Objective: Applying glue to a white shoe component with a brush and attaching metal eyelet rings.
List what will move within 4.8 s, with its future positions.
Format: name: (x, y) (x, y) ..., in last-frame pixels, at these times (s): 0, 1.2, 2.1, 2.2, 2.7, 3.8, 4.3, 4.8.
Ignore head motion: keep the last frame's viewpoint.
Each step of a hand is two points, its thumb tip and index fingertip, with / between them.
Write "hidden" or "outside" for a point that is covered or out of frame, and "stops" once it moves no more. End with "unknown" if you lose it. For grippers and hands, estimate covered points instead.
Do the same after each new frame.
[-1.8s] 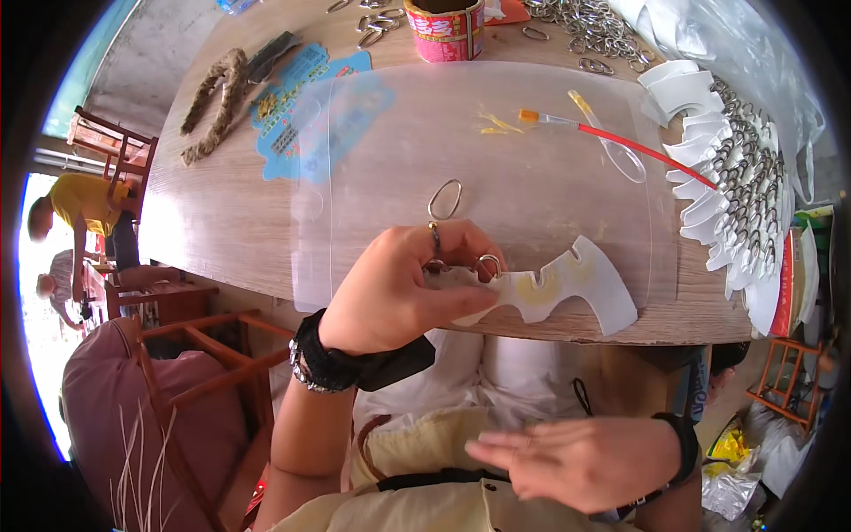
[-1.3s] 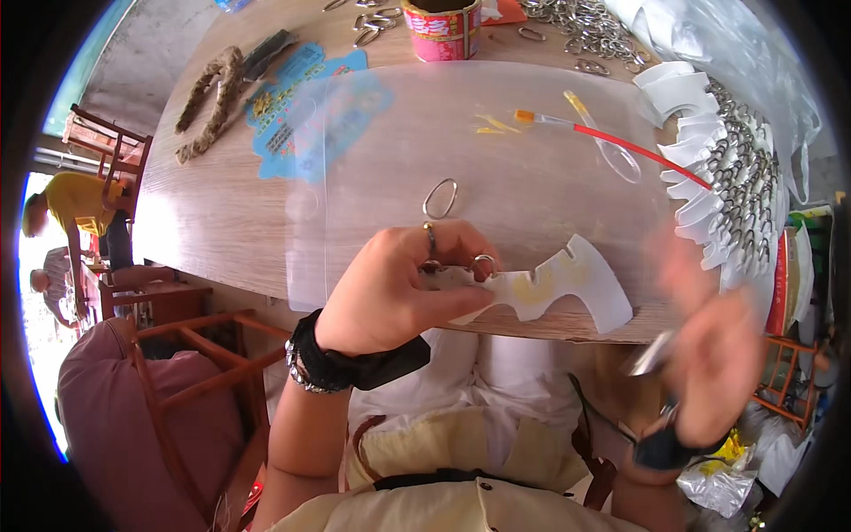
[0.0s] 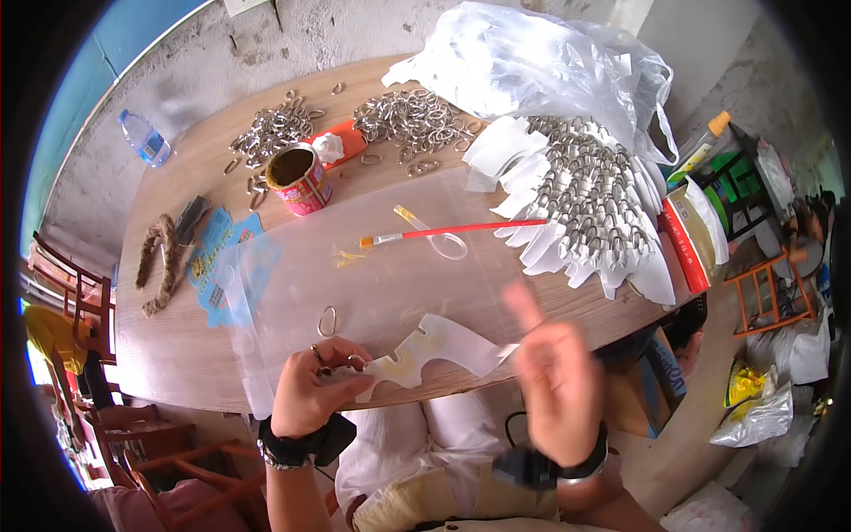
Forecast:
white notched shoe component: (410, 359) (415, 359) (414, 367) (410, 366) (402, 373) (356, 361) (351, 394) (343, 381)
oval metal ring: (508, 352) (444, 452) (458, 343) (449, 346) (404, 361) (410, 344) (395, 368) (386, 366)
left hand: (367, 381)/(365, 366) (375, 380)/(371, 362) (382, 385)/(379, 366) (381, 386)/(379, 367) (380, 388)/(377, 367) (260, 418)/(311, 318) (410, 439)/(350, 350) (395, 396)/(363, 349)
right hand: (511, 364)/(514, 358) (466, 447)/(466, 441) (457, 331)/(458, 321) (448, 333)/(448, 323) (403, 351)/(406, 343) (400, 329)/(404, 324) (393, 354)/(399, 347) (395, 352)/(397, 346)

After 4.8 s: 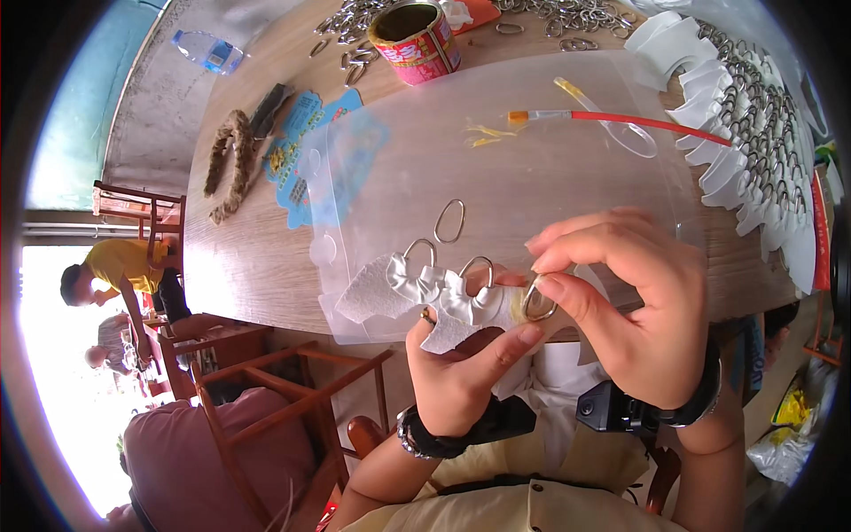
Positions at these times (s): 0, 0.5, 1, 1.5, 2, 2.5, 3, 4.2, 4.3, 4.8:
white notched shoe component: (465, 309) (468, 313) (466, 315) (463, 316) (457, 318) (457, 318) (470, 387) (483, 359) (482, 354) (473, 321)
oval metal ring: (540, 298) (540, 304) (538, 306) (535, 302) (521, 309) (522, 308) (557, 382) (553, 361) (552, 359) (543, 320)
left hand: (533, 337)/(498, 266) (533, 351)/(497, 276) (533, 368)/(494, 278) (527, 344)/(494, 287) (513, 352)/(479, 289) (518, 353)/(490, 288) (545, 394)/(538, 365) (544, 387)/(522, 326) (541, 382)/(519, 323) (532, 358)/(496, 291)
right hand: (555, 279)/(560, 270) (550, 282)/(556, 275) (548, 284)/(558, 277) (583, 255)/(565, 233) (562, 303)/(555, 289) (546, 315)/(552, 289) (552, 367)/(548, 348) (572, 343)/(568, 329) (573, 339)/(566, 327) (602, 328)/(589, 312)

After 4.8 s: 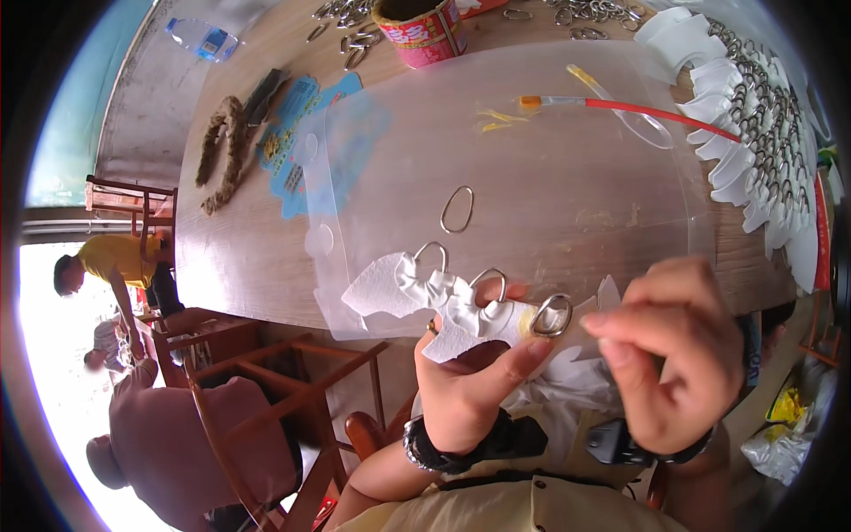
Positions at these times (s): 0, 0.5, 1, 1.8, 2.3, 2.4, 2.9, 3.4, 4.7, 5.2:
white notched shoe component: (479, 317) (479, 343) (483, 326) (493, 318) (486, 322) (489, 321) (487, 330) (487, 315) (492, 305) (502, 311)
oval metal ring: (552, 315) (554, 323) (557, 317) (554, 321) (556, 315) (558, 315) (559, 318) (562, 312) (567, 298) (578, 306)
left hand: (540, 355)/(502, 284) (545, 375)/(502, 307) (548, 355)/(515, 288) (535, 365)/(524, 314) (542, 358)/(507, 296) (542, 358)/(507, 297) (545, 369)/(505, 312) (541, 346)/(521, 316) (549, 343)/(516, 294) (556, 356)/(520, 301)
right hand: (616, 323)/(605, 306) (577, 341)/(572, 325) (570, 332)/(575, 323) (569, 353)/(576, 346) (549, 347)/(581, 329) (550, 345)/(577, 322) (561, 343)/(574, 324) (568, 323)/(578, 317) (569, 327)/(581, 314) (572, 338)/(574, 331)

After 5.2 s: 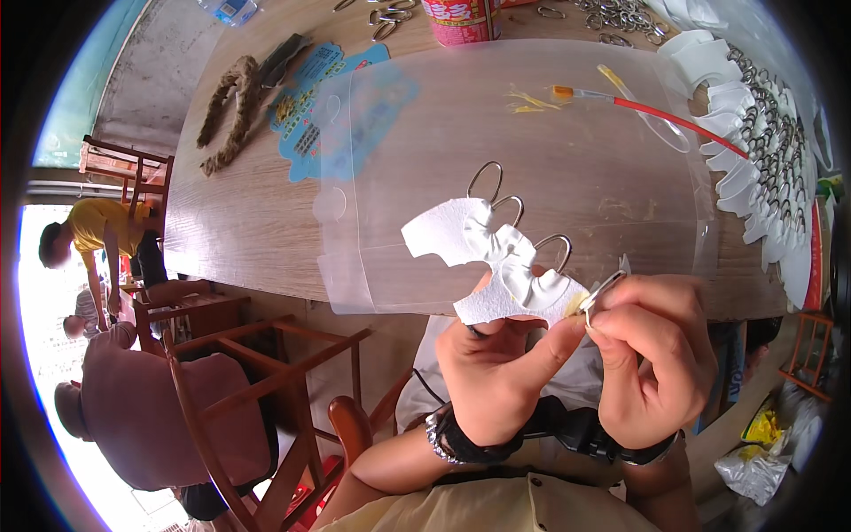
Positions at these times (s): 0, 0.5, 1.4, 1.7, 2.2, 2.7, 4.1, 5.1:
white notched shoe component: (527, 290) (520, 298) (522, 294) (520, 291) (513, 305) (506, 287) (516, 317) (512, 367)
oval metal ring: (602, 290) (595, 289) (592, 284) (596, 285) (596, 289) (580, 276) (595, 289) (558, 281)
left hand: (575, 340)/(545, 281) (574, 334)/(534, 274) (573, 327)/(541, 273) (574, 330)/(544, 273) (574, 330)/(546, 285) (567, 317)/(524, 252) (577, 335)/(544, 291) (549, 350)/(531, 311)
right hand: (592, 322)/(602, 312) (595, 314)/(617, 288) (596, 314)/(602, 300) (595, 314)/(600, 303) (591, 330)/(595, 309) (608, 337)/(630, 298) (582, 333)/(593, 307) (562, 381)/(564, 324)

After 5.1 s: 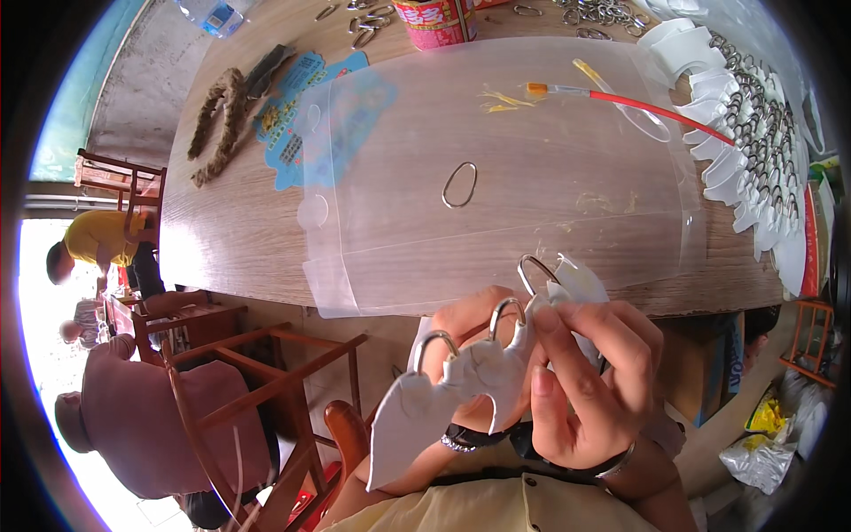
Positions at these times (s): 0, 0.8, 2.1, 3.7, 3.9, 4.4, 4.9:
white notched shoe component: (495, 366) (544, 376) (557, 365) (561, 387) (565, 399) (561, 399) (567, 411)
oval metal ring: (539, 278) (571, 307) (560, 330) (558, 410) (552, 398) (542, 403) (545, 429)
left hand: (534, 348)/(514, 310) (516, 406)/(544, 359) (549, 353)/(552, 361) (533, 424)/(534, 429) (533, 419)/(530, 420) (528, 419)/(525, 421) (523, 431)/(519, 439)
right hand: (545, 379)/(542, 321) (566, 341)/(561, 345) (594, 396)/(569, 383) (563, 411)/(577, 417) (562, 409)/(575, 416) (562, 410)/(570, 420) (556, 436)/(560, 448)

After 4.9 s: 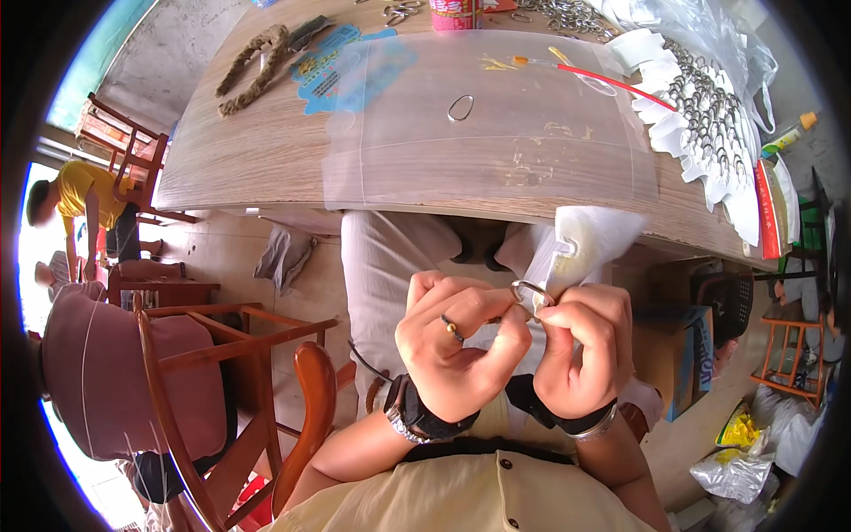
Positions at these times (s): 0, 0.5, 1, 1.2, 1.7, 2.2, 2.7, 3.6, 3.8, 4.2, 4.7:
oval metal ring: (532, 297) (540, 291) (535, 281) (533, 278) (543, 273) (540, 280) (549, 287) (537, 285) (548, 283) stops
left hand: (509, 313)/(507, 311) (518, 313)/(517, 311) (512, 306)/(512, 312) (513, 295)/(517, 310) (526, 296)/(520, 304) (526, 308)/(516, 315) (526, 308)/(522, 314) (522, 308)/(517, 316) (529, 307)/(520, 314) (525, 302)/(518, 312) (516, 300)/(519, 308)
right hand: (542, 306)/(550, 301) (549, 308)/(561, 297) (552, 307)/(550, 293) (549, 304)/(548, 292) (557, 294)/(558, 280) (557, 302)/(564, 297) (557, 300)/(573, 293) (550, 305)/(556, 305) (565, 298)/(572, 293) (560, 298)/(574, 263) (565, 305)/(559, 284)

